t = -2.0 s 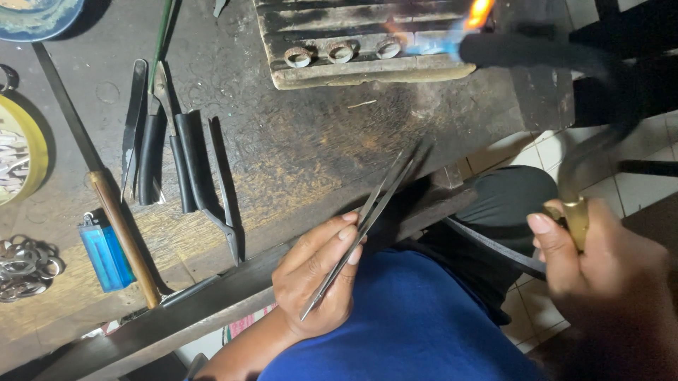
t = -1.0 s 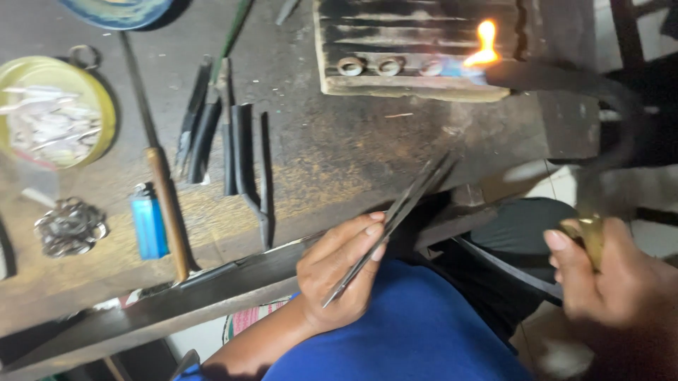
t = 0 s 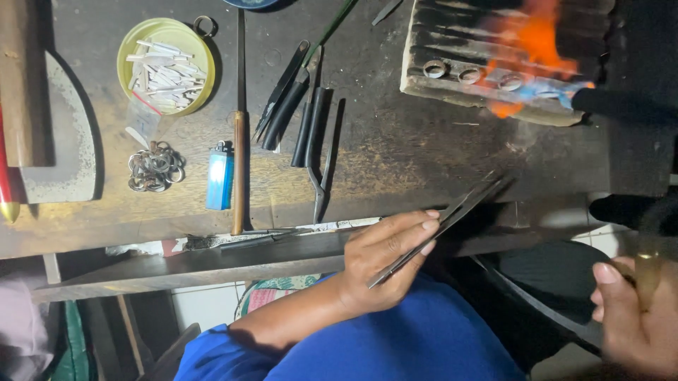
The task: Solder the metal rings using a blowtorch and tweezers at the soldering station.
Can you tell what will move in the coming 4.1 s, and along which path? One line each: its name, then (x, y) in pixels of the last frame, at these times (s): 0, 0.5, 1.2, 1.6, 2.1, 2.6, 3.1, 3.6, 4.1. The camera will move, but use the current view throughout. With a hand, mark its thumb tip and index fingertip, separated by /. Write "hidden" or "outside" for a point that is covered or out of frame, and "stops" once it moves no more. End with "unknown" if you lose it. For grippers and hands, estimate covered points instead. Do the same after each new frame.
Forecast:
blowtorch with brass handle and curved black neck: (665, 196) outside outside outside outside outside outside stops
right hand: (606, 269)/(610, 261) (605, 278)/(625, 272) (621, 278)/(629, 279) (610, 281)/(620, 283) (628, 282)/(642, 282) (615, 282)/(634, 282) (621, 284)/(633, 282) (624, 280)/(629, 278) (622, 281)/(634, 283)

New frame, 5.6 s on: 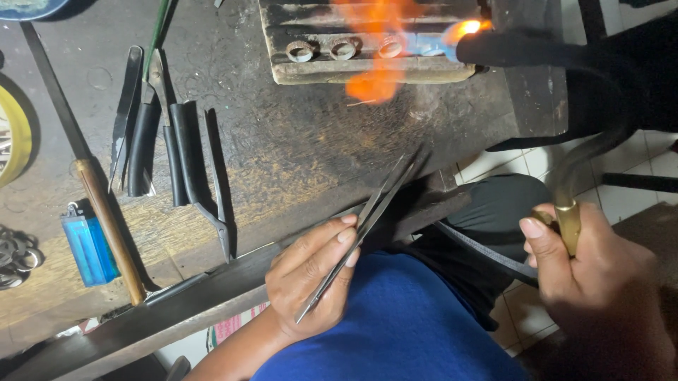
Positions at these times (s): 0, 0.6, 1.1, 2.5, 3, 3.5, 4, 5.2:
blowtorch with brass handle and curved black neck: (621, 121) (635, 123) (629, 122) (608, 122) (635, 126) (652, 121) (630, 118) (612, 120)
left hand: (355, 246)/(349, 235) (356, 249)/(351, 235) (356, 248)/(348, 234) (358, 248)/(352, 236) (357, 250)/(353, 237) (358, 252)/(353, 239) (358, 256)/(353, 242) (358, 260)/(354, 247)
right hand: (534, 224)/(542, 217) (542, 223)/(553, 223) (538, 219)/(550, 220) (535, 223)/(548, 217) (531, 227)/(549, 222) (545, 220)/(552, 212) (522, 217)/(527, 200) (510, 207)/(522, 210)

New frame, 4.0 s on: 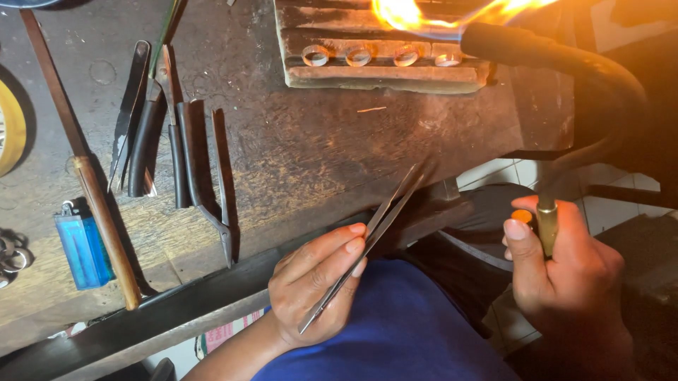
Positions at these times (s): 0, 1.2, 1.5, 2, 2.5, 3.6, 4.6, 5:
blowtorch with brass handle and curved black neck: (625, 132) (607, 134) (610, 132) (600, 134) (591, 134) (569, 122) (567, 122) (575, 121)
long steel tweezers: (362, 249) (365, 251) (365, 252) (367, 252) (373, 248) (376, 252) (278, 123) (280, 105)
left hand: (360, 259)/(357, 244) (361, 263)/(358, 250) (361, 263)/(356, 252) (370, 262)/(365, 249) (381, 256)/(379, 243) (376, 261)/(373, 253) (269, 149)/(277, 127) (281, 144)/(281, 155)
right hand: (519, 225)/(524, 208) (507, 214)/(518, 217) (506, 211)/(517, 214) (512, 221)/(519, 224) (516, 219)/(519, 218) (495, 215)/(499, 212) (495, 219)/(502, 219) (501, 218)/(509, 219)

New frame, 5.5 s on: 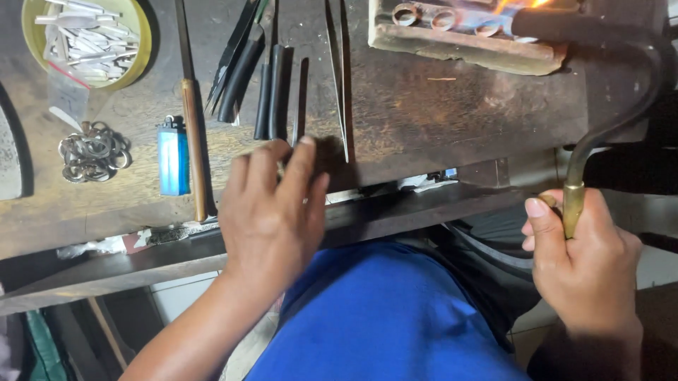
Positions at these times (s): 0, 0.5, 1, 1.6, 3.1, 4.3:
blowtorch with brass handle and curved black neck: (639, 106) (631, 109) (644, 98) (636, 104) (659, 103) (664, 116)
metal snips with one black-sleeved handle: (288, 116) (271, 97) (255, 102) stops
cutters with two black-sleeved handles: (254, 70) (239, 68) (227, 62) stops
dark flat tweezers: (231, 55) (224, 45) (214, 34) stops
left hand: (322, 169)/(306, 139) (293, 136)/(288, 116) (491, 285)/(486, 277) (480, 264)/(476, 268) (490, 271)/(485, 269) (483, 268)/(485, 270)
right hand: (537, 202)/(546, 208) (537, 204)/(544, 206) (544, 199)/(558, 200) (542, 202)/(559, 198) (554, 200)/(561, 198) (551, 208)/(563, 208)

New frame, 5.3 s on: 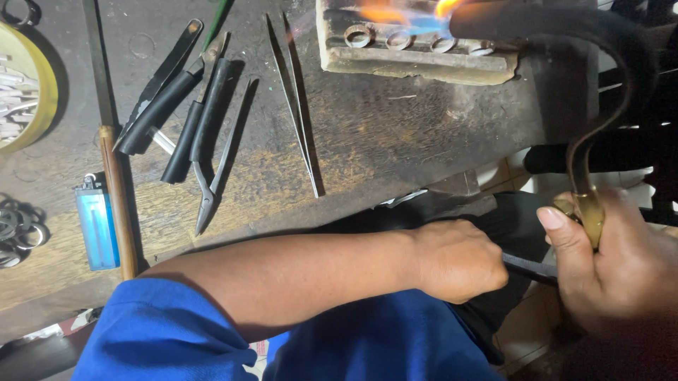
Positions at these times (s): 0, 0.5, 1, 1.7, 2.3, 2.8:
blowtorch with brass handle and curved black neck: (627, 106) (636, 120) (626, 126) (623, 120) (600, 122) (613, 126)
right hand: (554, 210)/(564, 206) (546, 219)/(555, 217) (535, 222)/(544, 225) (538, 223)/(549, 217) (529, 222)/(542, 216) (533, 226)/(542, 222)

